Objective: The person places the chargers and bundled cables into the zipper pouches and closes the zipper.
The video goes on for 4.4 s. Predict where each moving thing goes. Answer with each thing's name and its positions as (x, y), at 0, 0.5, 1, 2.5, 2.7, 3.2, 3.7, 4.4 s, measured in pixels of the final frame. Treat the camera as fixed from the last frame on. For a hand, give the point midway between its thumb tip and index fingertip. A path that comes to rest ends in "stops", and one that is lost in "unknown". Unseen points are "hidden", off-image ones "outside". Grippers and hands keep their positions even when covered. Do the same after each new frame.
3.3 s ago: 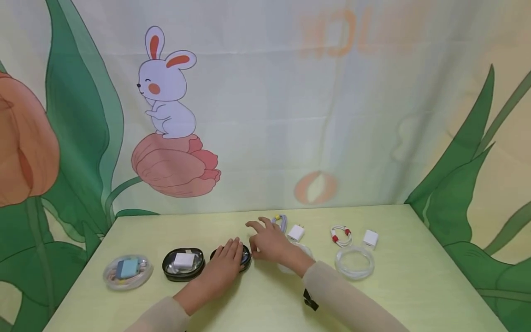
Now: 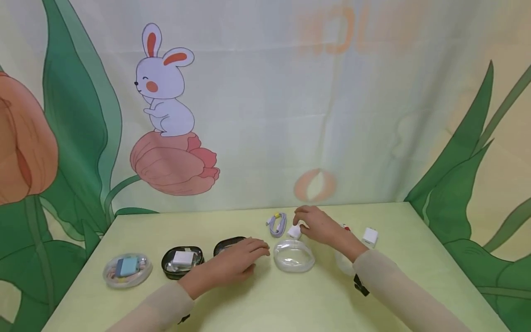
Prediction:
clear white-rimmed zipper pouch: (295, 255) (295, 255) (285, 260) (282, 263) stops
left hand: (257, 248) (279, 247) (282, 255) (285, 253) (283, 250) (282, 246) stops
right hand: (289, 218) (288, 214) (284, 214) (269, 215) (268, 216) (268, 217) (267, 216) (275, 214)

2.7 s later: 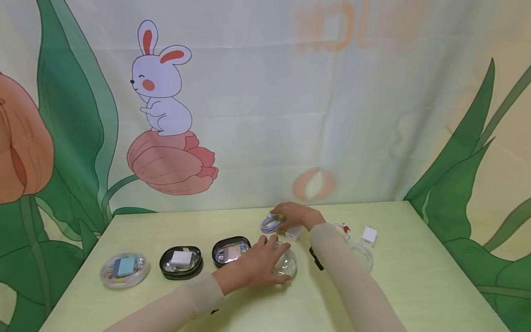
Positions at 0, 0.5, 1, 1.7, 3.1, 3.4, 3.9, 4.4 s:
coiled purple cable: (271, 223) (270, 222) (269, 220) (278, 216) hidden hidden hidden (279, 261)
right hand: (267, 215) (267, 216) (266, 215) (274, 213) (279, 245) stops

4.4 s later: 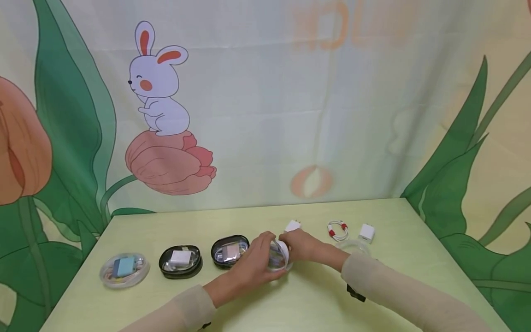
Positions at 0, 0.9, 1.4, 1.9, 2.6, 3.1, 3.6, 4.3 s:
white cube charger: (293, 227) (293, 227) (292, 227) (290, 227) (290, 229) (290, 230) (286, 239) hidden
right hand: (276, 244) (285, 219) (282, 221) (283, 222) (283, 223) (283, 224) (280, 232) (274, 242)

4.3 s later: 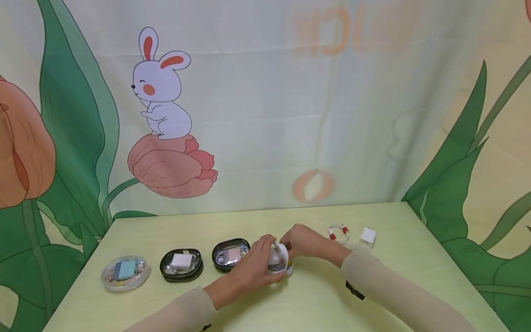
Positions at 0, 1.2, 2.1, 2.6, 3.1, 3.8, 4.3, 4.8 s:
right hand: (275, 246) (288, 238) (284, 237) (286, 240) (289, 240) (292, 247) stops

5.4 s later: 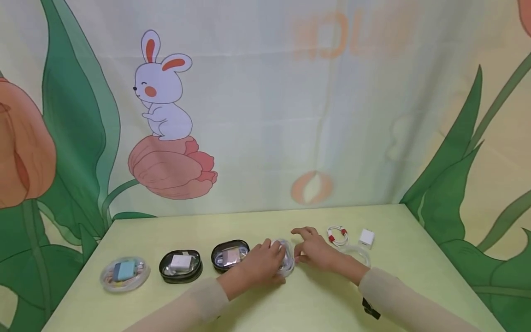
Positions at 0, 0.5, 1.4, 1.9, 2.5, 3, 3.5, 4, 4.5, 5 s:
clear white-rimmed zipper pouch: (353, 260) (353, 260) (353, 260) (353, 260) (353, 260) (353, 260) (353, 260) (348, 264) (335, 268) (333, 267)
left hand: (277, 252) (279, 247) (272, 247) (274, 245) (276, 243) (275, 244) (308, 251) (326, 260) (329, 257) (330, 255)
right hand: (287, 250) (288, 246) (287, 242) (286, 253) (282, 254) (285, 253) (319, 227) (334, 223) (334, 224) (330, 225)

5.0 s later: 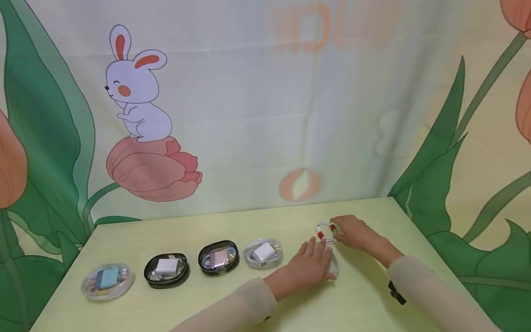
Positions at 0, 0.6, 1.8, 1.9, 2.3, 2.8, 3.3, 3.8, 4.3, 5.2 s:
clear white-rimmed zipper pouch: (322, 264) (320, 263) (314, 253) stops
left hand: (319, 251) (317, 250) (310, 240) (310, 240) (310, 240) (309, 242) (308, 242) (309, 242) (307, 245) (304, 244)
right hand: (320, 222) (314, 223) (311, 225) (311, 225) (312, 226) (312, 222) (312, 222) (309, 235) (302, 242) (300, 243)

